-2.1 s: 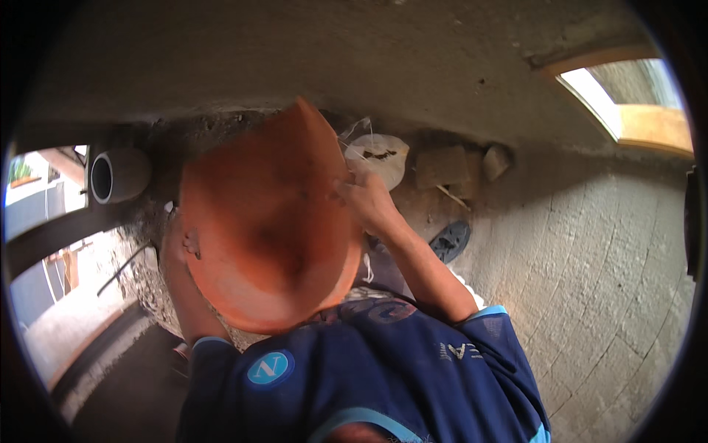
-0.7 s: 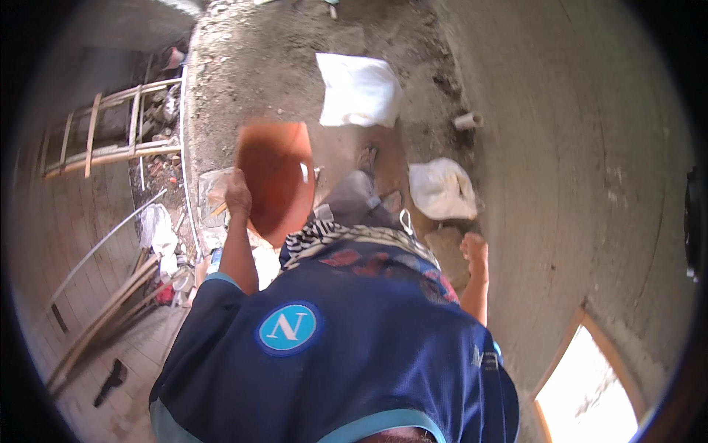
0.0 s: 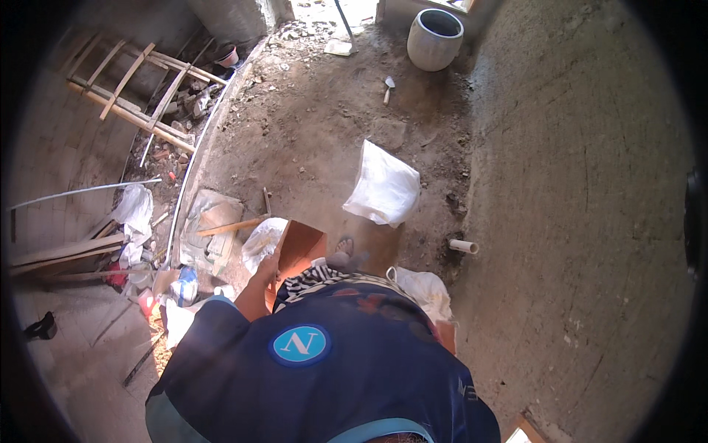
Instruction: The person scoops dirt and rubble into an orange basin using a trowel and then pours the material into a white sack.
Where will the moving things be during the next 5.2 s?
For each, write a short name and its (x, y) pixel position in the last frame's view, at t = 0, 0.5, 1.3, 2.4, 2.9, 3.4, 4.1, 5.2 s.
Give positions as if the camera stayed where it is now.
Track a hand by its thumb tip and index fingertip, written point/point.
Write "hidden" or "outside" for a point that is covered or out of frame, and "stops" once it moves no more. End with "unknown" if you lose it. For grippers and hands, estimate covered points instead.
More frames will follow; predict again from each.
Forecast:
orange plastic basin: (299, 250) (289, 245) (306, 308) hidden hidden hidden hidden hidden
left hand: (278, 248)/(276, 259) (266, 253)/(266, 258) (286, 321)/(299, 330) unknown
right hand: (434, 319)/(432, 322) (440, 279)/(441, 283) (458, 262)/(460, 266) (447, 260)/(448, 262) (432, 264)/(435, 267) (428, 265)/(431, 268) (431, 264)/(434, 267) (433, 261)/(435, 264)

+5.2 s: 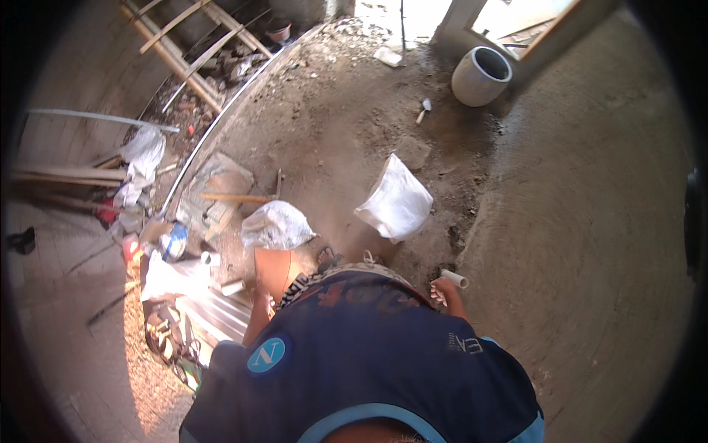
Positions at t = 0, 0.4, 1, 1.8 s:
orange plastic basin: hidden (278, 277) (282, 279) (288, 305)
right hand: (430, 284)/(432, 287) (431, 287)/(431, 289) (434, 281)/(433, 284) (441, 265)/(442, 269)

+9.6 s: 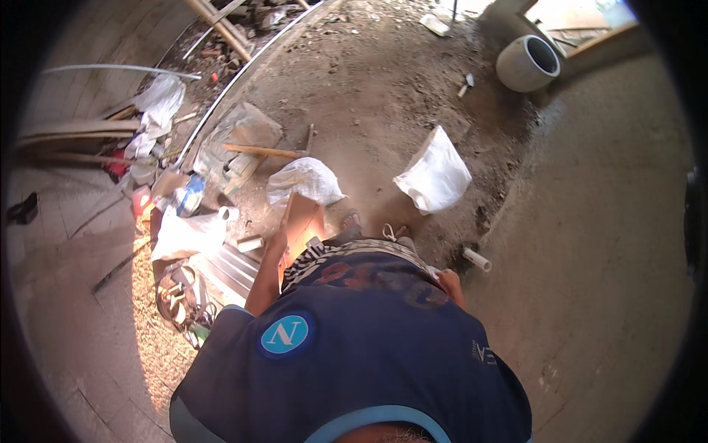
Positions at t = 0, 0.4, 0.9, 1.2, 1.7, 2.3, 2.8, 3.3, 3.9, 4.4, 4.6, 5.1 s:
orange plastic basin: (302, 227) (299, 188) (283, 144) (277, 148) (274, 133) (246, 150) (263, 153) (263, 143) (258, 156) (217, 142) stops
left hand: (284, 220)/(286, 238) (281, 191)/(271, 187) (258, 150)/(250, 147) (250, 146)/(242, 146) (253, 137)/(244, 144) (227, 146)/(218, 159) (245, 157)/(245, 166) (238, 150)/(239, 156) (219, 171)/(219, 172) (224, 84)/(218, 93) (233, 63)/(230, 70) (221, 89)/(223, 99)
right hand: (436, 271)/(438, 275) (442, 270)/(447, 272) (444, 199)/(445, 206) (462, 155)/(465, 158) (465, 120)/(468, 123) (383, 29)/(388, 32) outside outside (259, 36)/(263, 33) (223, 71)/(220, 72) (222, 79)/(217, 81) (214, 85)/(214, 85)

